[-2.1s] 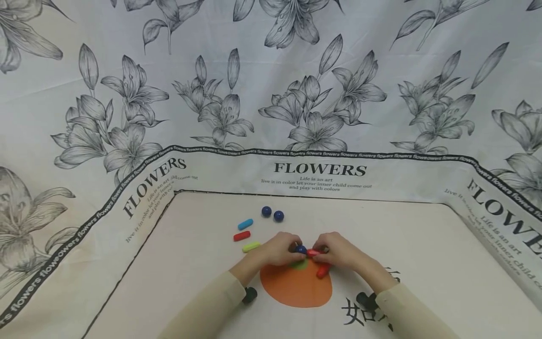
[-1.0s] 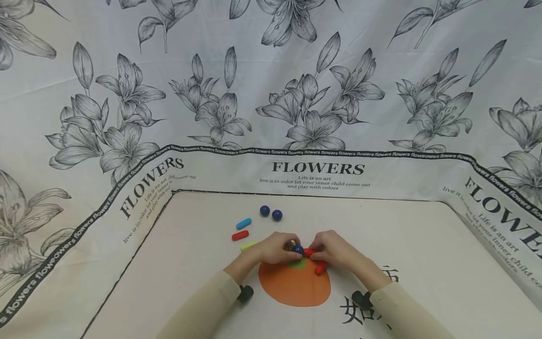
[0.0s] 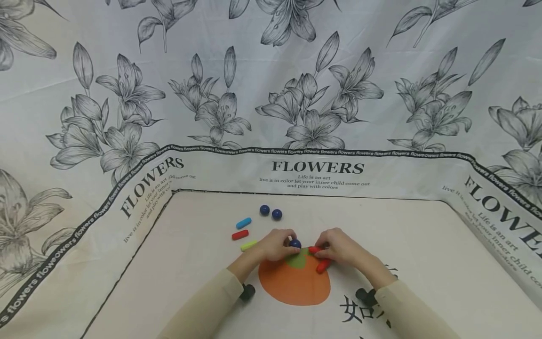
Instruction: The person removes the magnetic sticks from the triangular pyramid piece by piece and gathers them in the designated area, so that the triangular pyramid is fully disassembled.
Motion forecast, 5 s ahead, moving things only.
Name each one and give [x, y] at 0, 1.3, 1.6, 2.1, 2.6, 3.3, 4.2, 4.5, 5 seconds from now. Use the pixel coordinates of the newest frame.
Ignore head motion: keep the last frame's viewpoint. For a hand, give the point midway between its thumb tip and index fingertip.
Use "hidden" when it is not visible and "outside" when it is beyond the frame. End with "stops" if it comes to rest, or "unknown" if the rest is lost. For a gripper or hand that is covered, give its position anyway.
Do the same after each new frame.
dark blue magnetic ball: [296, 244] [291, 225] [294, 209] [289, 208] [289, 211] stops
red magnetic stick: [315, 250] [317, 248] [317, 248] [316, 248] [317, 248] [319, 250] [319, 247] [308, 241] [273, 230]
left hand: [307, 246] [302, 228] [304, 211] [298, 208] [303, 215] [324, 253] [324, 252] [315, 245] [280, 234]
right hand: [322, 254] [323, 252] [323, 252] [324, 252] [324, 251] [337, 249] stops

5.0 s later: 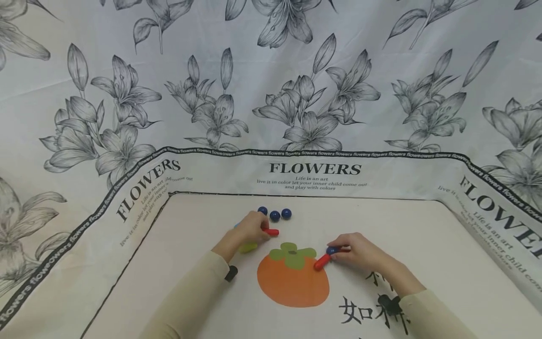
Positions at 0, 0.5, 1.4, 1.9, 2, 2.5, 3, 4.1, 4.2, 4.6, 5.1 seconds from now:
red magnetic stick: [322, 262] [322, 262] [320, 260] [321, 257] [321, 257] [319, 260] [285, 252] [271, 256] [271, 256] [268, 254] [267, 254]
red magnetic stick: hidden hidden hidden hidden hidden hidden hidden [330, 267] [329, 267] [329, 267] [320, 259]
left hand: [278, 235] [272, 232] [316, 258] [327, 261] [327, 261] [325, 262] [293, 256] [280, 262] [280, 261] [276, 259] [296, 251]

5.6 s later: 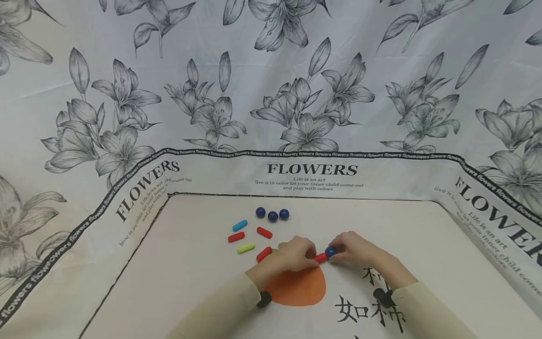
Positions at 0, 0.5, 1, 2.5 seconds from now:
red magnetic stick: [320, 258] [320, 258] [288, 259] [231, 263]
dark blue magnetic ball: [330, 252] [330, 252] [331, 251] [316, 214]
left hand: [325, 260] [324, 260] [294, 262] [240, 261]
right hand: [335, 257] [335, 256] [336, 254] [322, 214]

